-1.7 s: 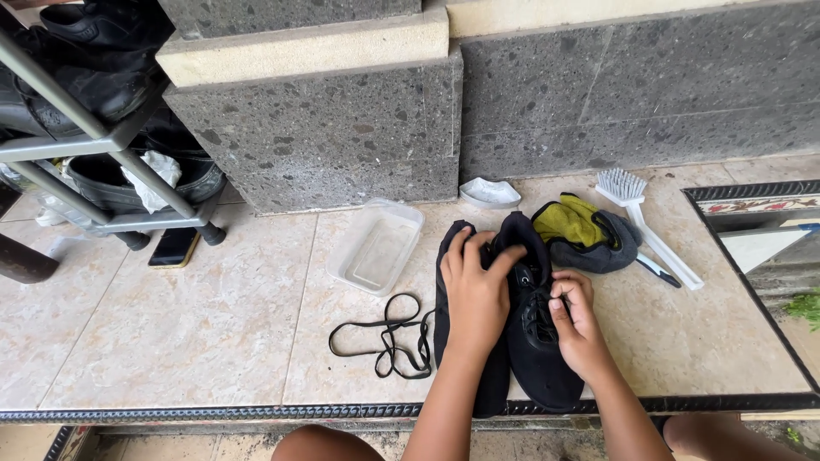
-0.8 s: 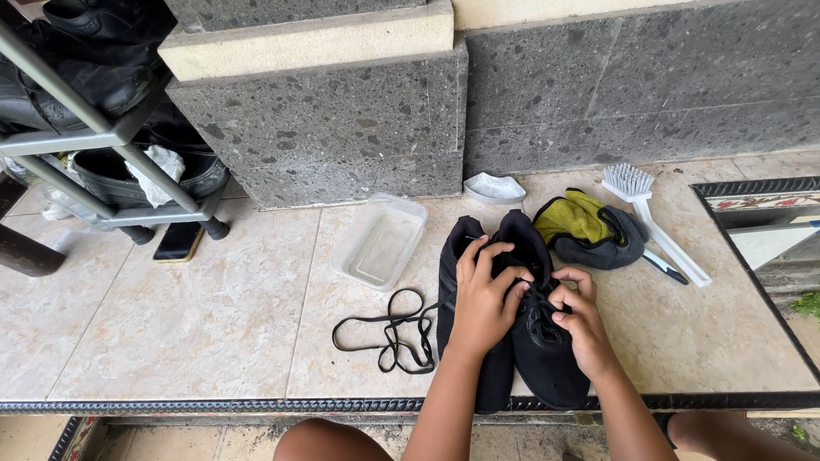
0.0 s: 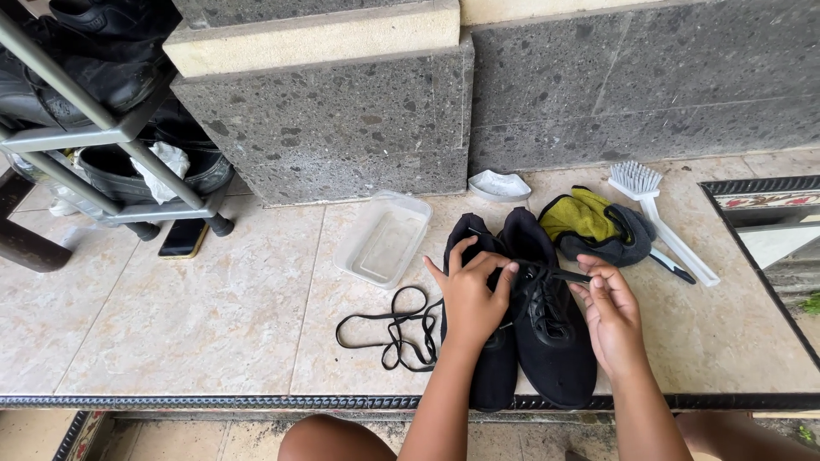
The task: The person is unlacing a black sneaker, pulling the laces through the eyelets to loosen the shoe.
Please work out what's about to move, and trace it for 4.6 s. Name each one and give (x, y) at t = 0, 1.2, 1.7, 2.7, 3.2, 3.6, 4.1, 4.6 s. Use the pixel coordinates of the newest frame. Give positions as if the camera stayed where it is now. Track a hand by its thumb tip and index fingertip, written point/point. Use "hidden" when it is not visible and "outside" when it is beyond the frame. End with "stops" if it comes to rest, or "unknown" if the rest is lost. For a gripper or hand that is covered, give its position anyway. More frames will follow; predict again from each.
black shoelace: (553, 275) (575, 282) (593, 304) (533, 294) (538, 284) (534, 292) (538, 278) (543, 273)
left hand: (514, 267)/(513, 273) (400, 259)/(416, 270) (482, 266)/(478, 250) (489, 273)/(519, 268) (494, 280)/(518, 271) stops
right hand: (594, 280)/(586, 282) (691, 280)/(684, 296) (646, 282)/(658, 292) (536, 283)/(532, 277) (552, 276)/(547, 282) (536, 280)/(530, 275) (548, 274)/(540, 255) (563, 262)/(553, 268)

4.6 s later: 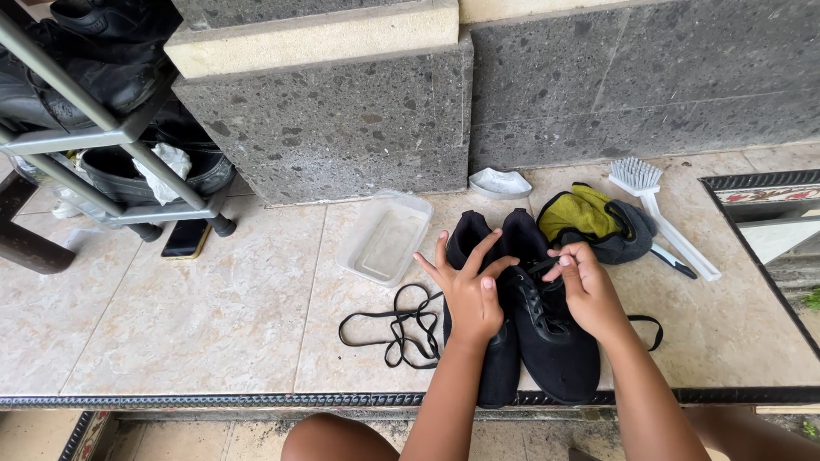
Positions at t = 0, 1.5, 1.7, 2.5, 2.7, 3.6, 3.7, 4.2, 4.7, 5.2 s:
black shoelace: (545, 269) (543, 273) (553, 266) (551, 269) (543, 282) (557, 266) (565, 268) (574, 297) (556, 297) (557, 292)
left hand: (492, 277)/(519, 266) (482, 278)/(522, 262) (484, 278)/(521, 262) (487, 278)/(521, 261) (487, 279)/(521, 261) (487, 278)/(519, 261) (488, 277)/(519, 262) (533, 277)/(528, 268) (541, 281)/(539, 278) (549, 278)/(529, 287)
right hand: (565, 258)/(554, 264) (555, 265)/(549, 260) (579, 259)/(576, 244) (572, 264)/(569, 261) (550, 275)/(547, 253) (597, 259)/(585, 255) (607, 260)/(593, 255) (598, 280)/(585, 262) (591, 290)/(553, 270) (581, 289)/(552, 275)

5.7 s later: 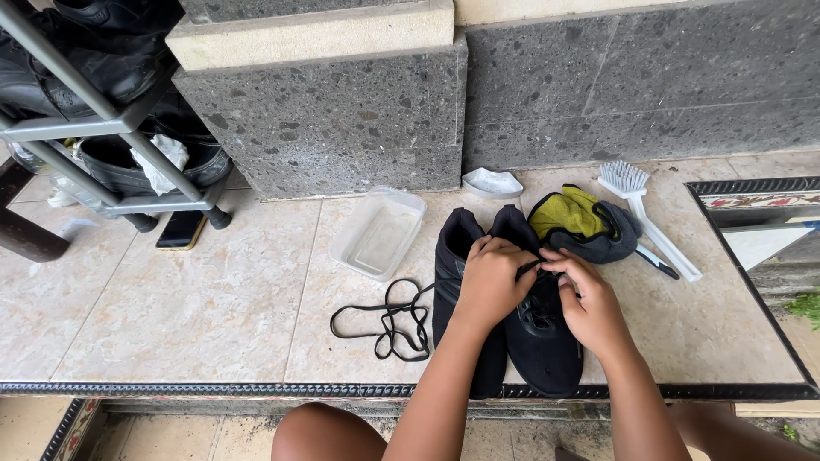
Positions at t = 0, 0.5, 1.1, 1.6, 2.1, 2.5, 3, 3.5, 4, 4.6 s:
black shoelace: (532, 269) (534, 280) (529, 281) (548, 288) (543, 286) (546, 287) (538, 287) (538, 284) (527, 287) (536, 292)
left hand: (534, 266)/(534, 263) (528, 266)/(534, 240) (490, 238)/(493, 237) (533, 267)/(532, 266) (511, 249)/(517, 231) (535, 268)/(529, 266) (518, 252)/(520, 254) (508, 243)/(515, 251) (504, 247)/(518, 247) (495, 266)/(508, 273)
right hand: (563, 280)/(541, 269) (562, 284)/(548, 248) (611, 292)/(620, 265) (610, 295)/(615, 268) (609, 296)/(609, 270) (584, 287)/(577, 270) (568, 285)/(556, 288) (571, 282)/(553, 277) (553, 285)/(528, 258) (571, 272)/(556, 272)

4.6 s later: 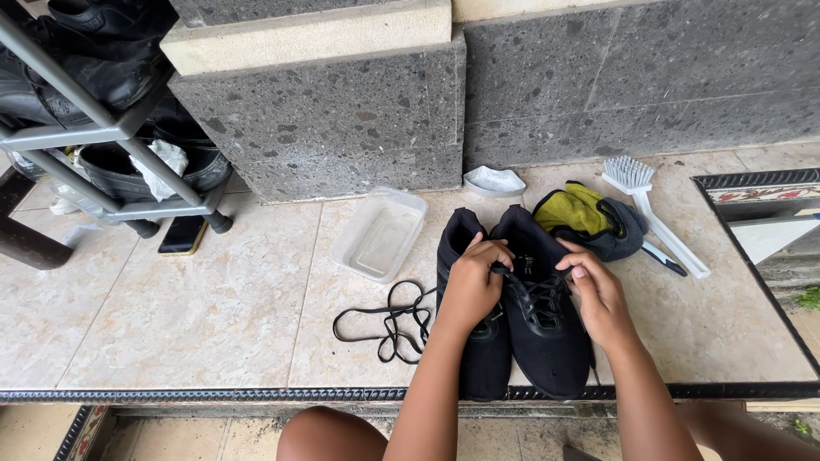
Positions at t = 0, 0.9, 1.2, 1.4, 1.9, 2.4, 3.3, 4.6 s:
black shoelace: (538, 289) (535, 291) (535, 295) (535, 294) (536, 278) (531, 268) (542, 280) (519, 290)
left hand: (496, 264)/(510, 271) (467, 241)/(508, 262) (460, 243)/(505, 262) (460, 243)/(506, 253) (468, 249)/(508, 250) (453, 274)/(474, 239) (509, 286)/(513, 263) (482, 263)/(481, 260)
right hand: (573, 269)/(558, 268) (543, 275)/(533, 285) (539, 288)/(533, 288) (534, 283)/(529, 282) (543, 277)/(530, 264) (531, 288)/(532, 284) (551, 272)/(547, 272) (549, 281)/(537, 269)

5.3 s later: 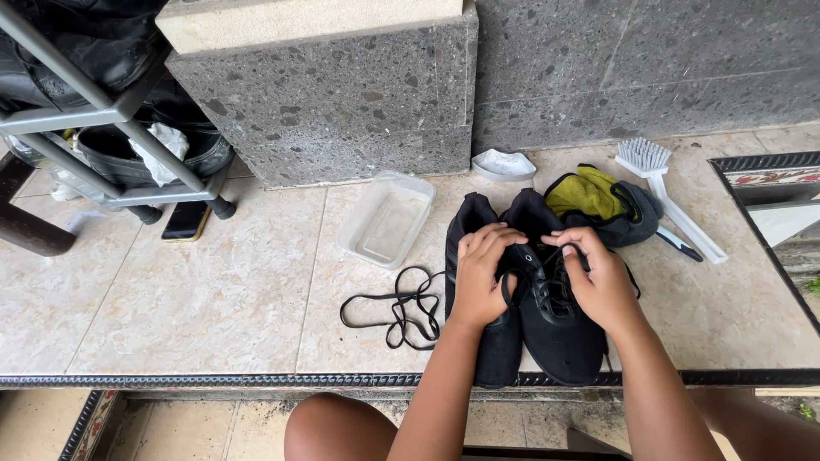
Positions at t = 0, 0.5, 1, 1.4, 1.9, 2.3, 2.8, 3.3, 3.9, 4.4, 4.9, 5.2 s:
black shoelace: (548, 284) (549, 282) (547, 289) (544, 285) (548, 280) (546, 271) (555, 253) (552, 268) (549, 266) (549, 272) (550, 265) (547, 272)
left hand: (512, 273)/(529, 242) (498, 270)/(526, 242) stops
right hand: (563, 252)/(554, 245) (553, 258)/(550, 259) (550, 269)/(535, 230) (546, 273)/(533, 262) (554, 266)/(537, 243) (554, 257)/(546, 258) (545, 269)/(536, 265) (564, 252)/(556, 255) (552, 263)/(545, 265) (554, 266)/(542, 251) (560, 258)/(553, 259) (547, 271)/(538, 260)

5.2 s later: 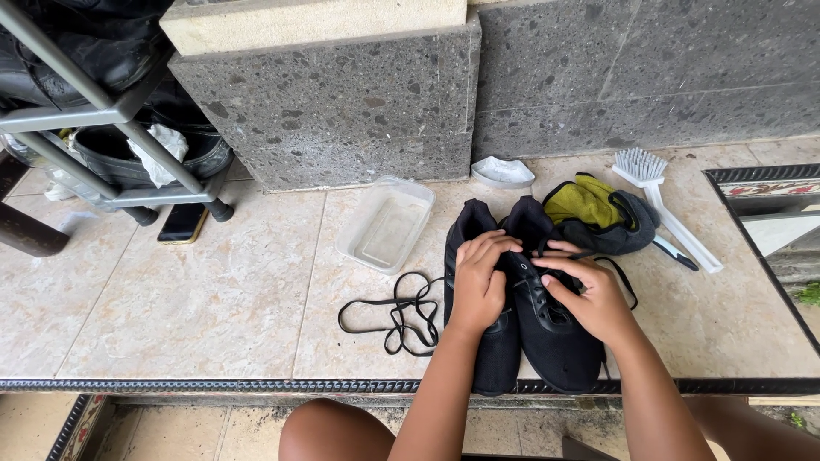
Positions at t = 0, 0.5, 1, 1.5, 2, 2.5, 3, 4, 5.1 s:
black shoelace: (546, 279) (548, 275) (549, 275) (557, 262) (587, 270) (592, 267) (545, 268) (583, 273) (556, 282)
left hand: (493, 274)/(522, 251) (514, 288)/(526, 251) (529, 282)/(524, 251) (536, 275)/(519, 255) (541, 270)/(540, 260) (560, 255)/(552, 256) (476, 212)/(486, 212) (505, 248)/(514, 232) (533, 279)/(528, 294)
right hand: (546, 278)/(538, 266) (551, 269)/(546, 268) (557, 263)/(550, 261) (580, 252)/(568, 250) (620, 271)/(619, 250) (605, 282)/(614, 253) (582, 288)/(577, 267) (627, 263)/(622, 280) (616, 257)/(554, 257)

